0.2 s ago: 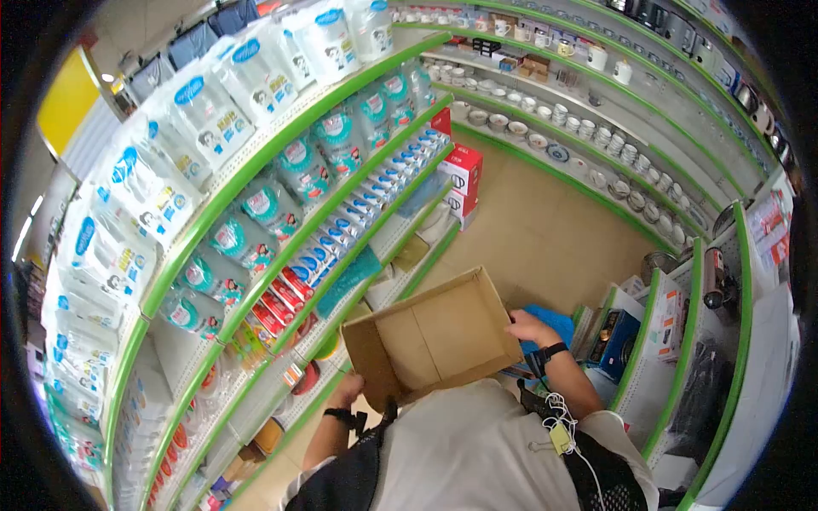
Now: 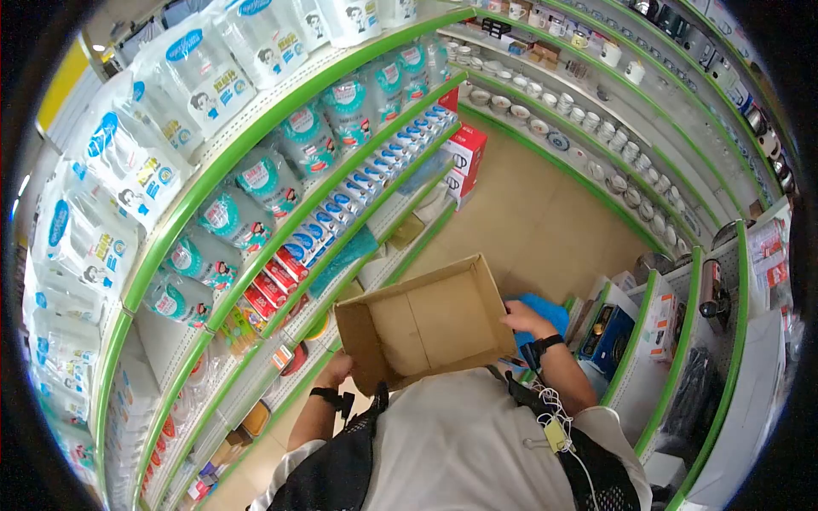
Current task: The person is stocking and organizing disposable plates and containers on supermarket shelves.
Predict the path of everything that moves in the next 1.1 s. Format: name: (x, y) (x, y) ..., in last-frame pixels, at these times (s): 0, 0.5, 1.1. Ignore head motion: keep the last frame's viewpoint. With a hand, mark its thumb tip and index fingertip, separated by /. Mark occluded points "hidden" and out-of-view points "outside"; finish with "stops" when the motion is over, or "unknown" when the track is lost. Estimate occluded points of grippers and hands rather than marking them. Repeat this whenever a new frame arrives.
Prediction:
open brown cardboard box: (424, 326) (382, 327) (352, 345)
left hand: (357, 357)/(362, 346) (331, 369)/(335, 361) (320, 400)/(320, 392)
right hand: (500, 319)/(498, 314) (454, 305)/(451, 298) (411, 306)/(407, 303)

